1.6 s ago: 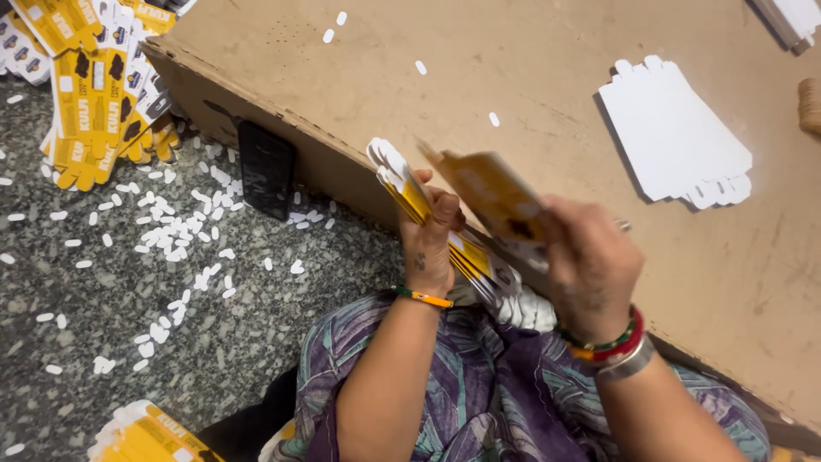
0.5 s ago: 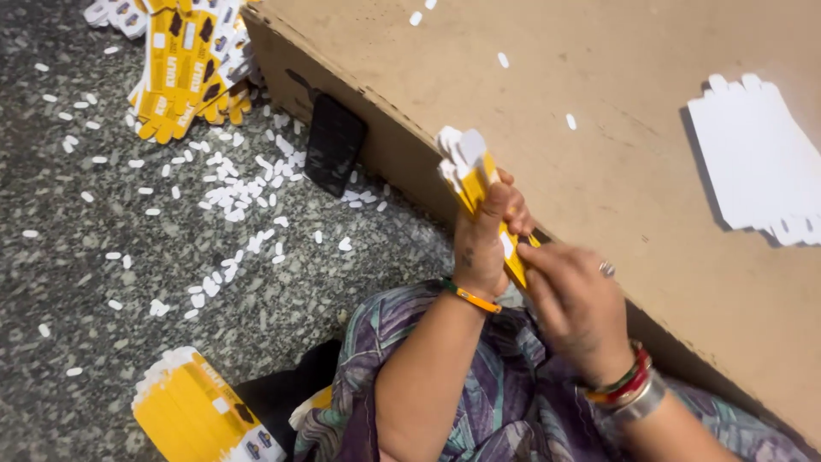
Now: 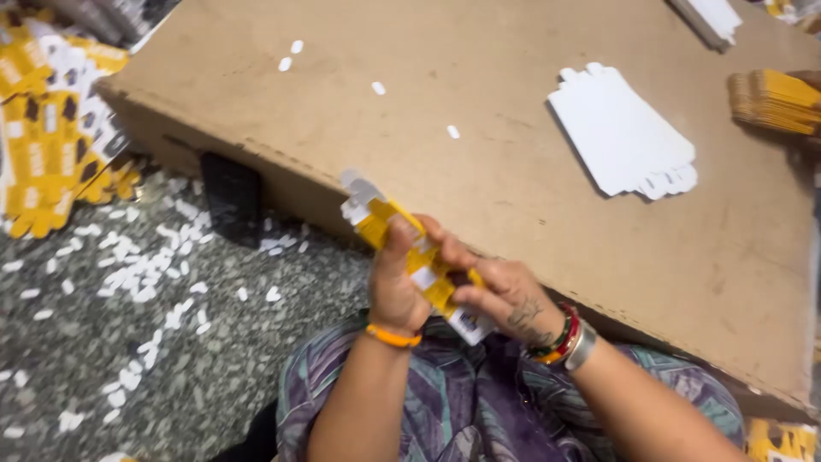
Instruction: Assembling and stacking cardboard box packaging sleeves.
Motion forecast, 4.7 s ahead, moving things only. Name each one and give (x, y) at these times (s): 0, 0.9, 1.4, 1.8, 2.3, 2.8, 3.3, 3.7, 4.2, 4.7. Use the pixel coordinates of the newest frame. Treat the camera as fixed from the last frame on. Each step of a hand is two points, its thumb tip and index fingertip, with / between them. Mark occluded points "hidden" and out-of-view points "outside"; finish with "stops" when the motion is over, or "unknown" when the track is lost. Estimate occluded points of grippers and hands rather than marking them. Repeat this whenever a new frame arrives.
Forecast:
bundle of folded yellow sleeves: (417, 259) (434, 257) (415, 256) (397, 244) (424, 255) (421, 250) (423, 257) (416, 267) (404, 254) (390, 251)
yellow and white sleeve blank: (622, 132) (560, 142) (416, 225) (392, 233) hidden hidden hidden hidden hidden hidden
yellow and white sleeve blank: hidden (566, 153) (566, 153) (566, 153) (546, 165) (429, 210) (423, 236) (401, 235) (409, 228) (380, 245)
left hand: (390, 225)/(430, 232) (417, 213)/(424, 227) (411, 218)/(410, 190) (390, 217)/(400, 203) (406, 208)/(413, 216) (429, 221)/(421, 193) (422, 226)/(417, 195) (407, 255)/(408, 225) (402, 233)/(402, 197) (364, 217)/(386, 199)
right hand: (458, 297)/(452, 266) (575, 175)/(565, 165) (452, 263)/(443, 228) (446, 281)/(438, 253) (533, 194)/(546, 173) (470, 257)/(456, 232) (468, 252)/(453, 236) (478, 250)/(459, 225) (436, 259)/(423, 219) (452, 281)/(441, 255)

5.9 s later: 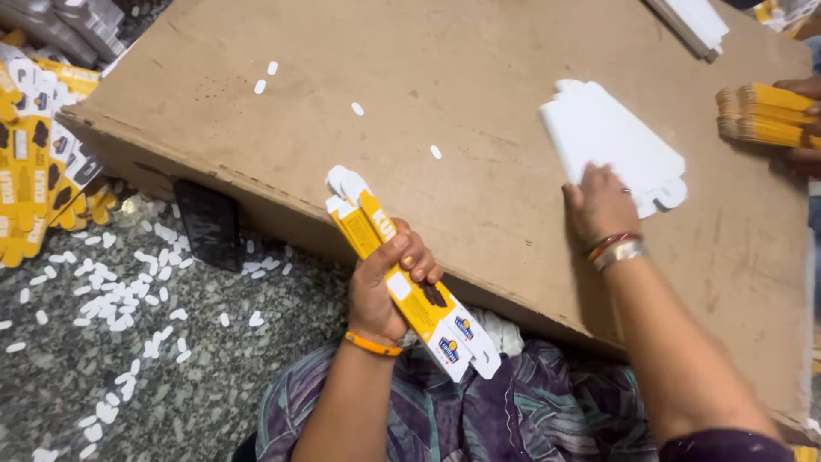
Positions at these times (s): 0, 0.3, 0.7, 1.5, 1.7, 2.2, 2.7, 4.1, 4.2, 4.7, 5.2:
bundle of folded yellow sleeves: (410, 273) (411, 273) (408, 269) (392, 267) (382, 262) (396, 268) (386, 263) (365, 259) (379, 267) (446, 203) (462, 208)
yellow and white sleeve blank: (600, 148) (527, 183) (486, 187) (363, 278) (337, 277) hidden hidden hidden hidden hidden hidden
yellow and white sleeve blank: hidden hidden (462, 207) (462, 207) (462, 207) (479, 185) (394, 232) (355, 252) (368, 264) hidden hidden
left hand: (398, 237)/(400, 237) (401, 228)/(402, 231) (396, 229)/(400, 232) (382, 229)/(388, 194) (368, 223)/(401, 214) (377, 226)/(379, 219) (397, 242)/(391, 212) (360, 234)/(364, 213) (374, 254)/(378, 227) (448, 215)/(427, 169) (430, 220)/(416, 197)
right hand: (562, 189)/(588, 175) (505, 220)/(528, 201) (522, 192)/(512, 190) (422, 271)/(451, 228) (431, 282)/(431, 255) (471, 222)/(492, 176) (453, 256)/(443, 235) (415, 281)/(413, 265) (431, 276)/(431, 259) (465, 224)/(493, 214) (482, 229)/(503, 209)

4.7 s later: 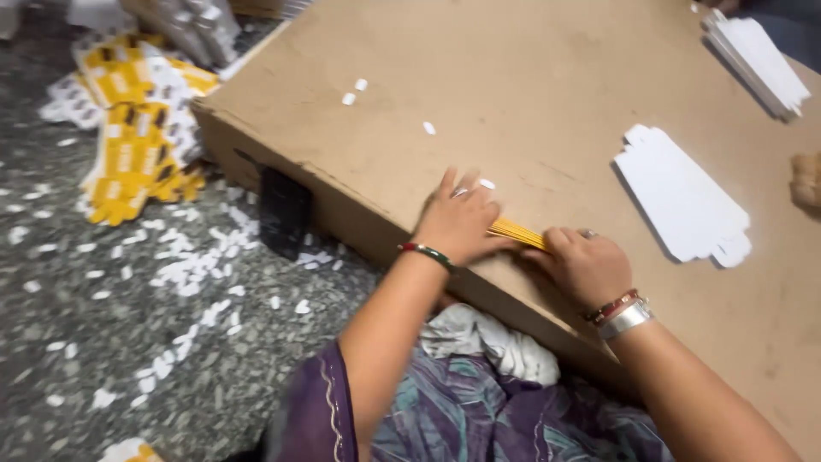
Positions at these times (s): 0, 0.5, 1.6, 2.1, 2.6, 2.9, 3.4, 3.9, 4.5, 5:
bundle of folded yellow sleeves: (513, 232) (526, 240) (468, 288) (456, 282) (441, 284) (429, 272) (460, 289) (456, 278) (429, 272) (462, 290)
yellow and white sleeve blank: hidden hidden (626, 207) (487, 259) (465, 263) (433, 263) hidden hidden hidden hidden
yellow and white sleeve blank: hidden hidden hidden (589, 248) (589, 248) (589, 248) (587, 236) (476, 263) (437, 277) hidden
left hand: (515, 243)/(500, 197) (493, 246)/(482, 222) (478, 280)/(480, 257) (474, 271)/(475, 251) (461, 265)/(466, 236) (450, 261)/(451, 244) (462, 261)/(468, 249) (486, 279)/(483, 249) (447, 264)/(458, 246) (455, 264)/(456, 247)
right hand: (528, 255)/(558, 250) (542, 263)/(566, 247) (614, 237)/(629, 224) (543, 284)/(527, 262) (479, 301)/(507, 252) (490, 310)/(480, 283) (590, 256)/(590, 241) (500, 293)/(501, 272) (475, 326)/(465, 293) (577, 277)/(585, 250)

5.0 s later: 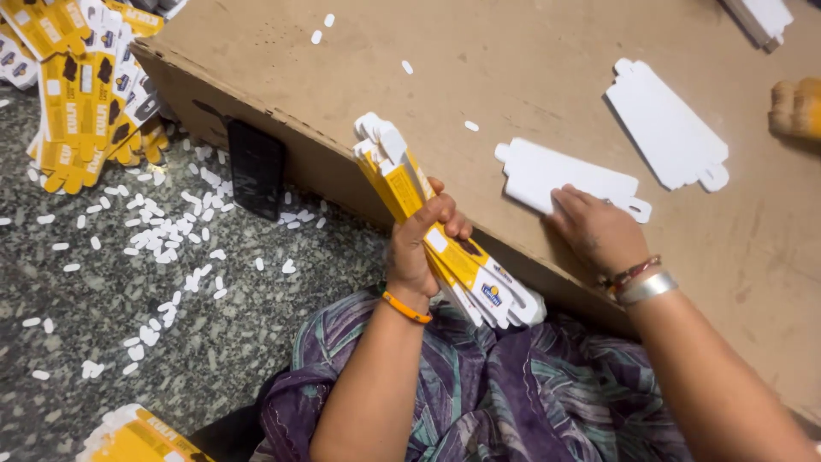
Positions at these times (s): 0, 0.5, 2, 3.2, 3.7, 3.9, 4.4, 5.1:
bundle of folded yellow sleeves: (443, 227) (436, 222) (433, 225) (432, 212) (409, 221) (404, 219) (435, 221) (445, 226)
yellow and white sleeve blank: (568, 182) (455, 199) hidden hidden hidden hidden hidden hidden
yellow and white sleeve blank: hidden (540, 186) (540, 186) (505, 178) (432, 211) (412, 210) hidden hidden
yellow and white sleeve blank: (666, 124) (666, 124) (666, 124) (666, 124) (666, 124) (666, 124) (666, 120) (651, 109)
stack of white sleeve blanks: (666, 126) (666, 126) (666, 126) (666, 126) (666, 126) (666, 126) (663, 124) (596, 155)
left hand: (434, 201)/(435, 185) (467, 221)/(457, 185) (419, 211)/(420, 196) (454, 207)/(442, 178) (434, 212)/(440, 179) (423, 209)/(430, 188) (436, 209)/(435, 184) (452, 212)/(448, 185)
right hand: (555, 212)/(562, 186) (478, 228)/(480, 204) (450, 278)/(483, 272) (561, 180)/(548, 163) (453, 237)/(478, 194) (452, 261)/(446, 231) (623, 145)/(659, 116) (664, 141)/(664, 133)

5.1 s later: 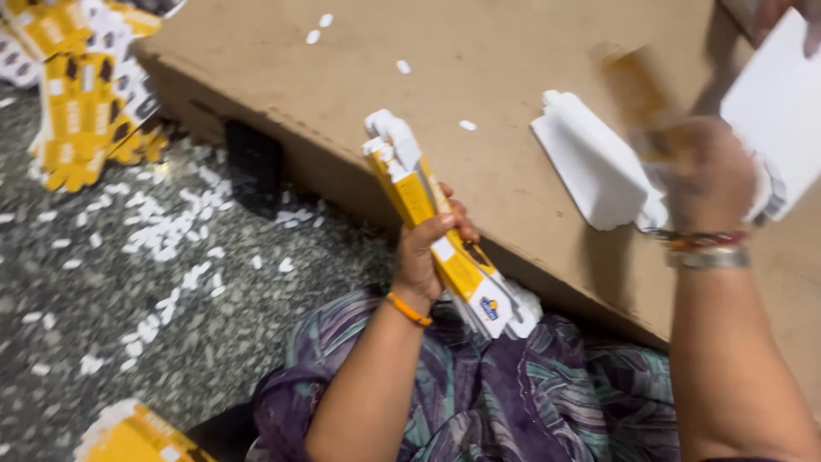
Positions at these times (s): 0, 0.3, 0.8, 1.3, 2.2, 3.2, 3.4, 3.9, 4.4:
bundle of folded yellow sleeves: (443, 231) (440, 228) (429, 226) (415, 227) (430, 238) (472, 169) (470, 158) (488, 160) (723, 234)
yellow and white sleeve blank: (654, 115) (493, 192) (456, 217) (438, 195) (435, 229) hidden hidden hidden hidden
left hand: (449, 218)/(447, 190) (451, 217)/(449, 188) (451, 220)/(448, 194) (453, 218)/(440, 197) (460, 241)/(451, 204) (466, 185)/(455, 150) (490, 193)/(484, 157) outside outside/(565, 461)
right hand: (668, 148)/(668, 139) (574, 211)/(554, 188) (492, 229)/(478, 201) (468, 243)/(462, 210) (474, 268)/(482, 234) (480, 191)/(514, 164) (486, 188)/(513, 170) (508, 190)/(541, 187) (724, 288)/(707, 278)

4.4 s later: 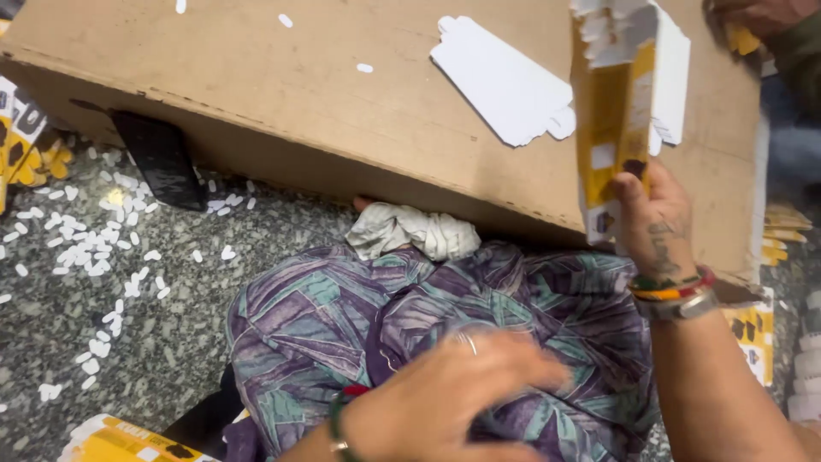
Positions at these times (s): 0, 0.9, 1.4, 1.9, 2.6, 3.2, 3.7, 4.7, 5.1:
bundle of folded yellow sleeves: (613, 122) (594, 132) (520, 150) (506, 131) (372, 107) (357, 108) (373, 53) (334, 167) (326, 172)
yellow and white sleeve blank: hidden hidden hidden hidden hidden hidden (488, 62) (488, 40) (340, 152)
right hand: (620, 174)/(611, 171) (604, 195)/(599, 187) (544, 205)/(541, 197) (529, 194)/(533, 180) (415, 139)/(426, 65) (380, 132)/(406, 107) (403, 103)/(414, 101) (497, 79)/(485, 75) (367, 180)/(358, 155)

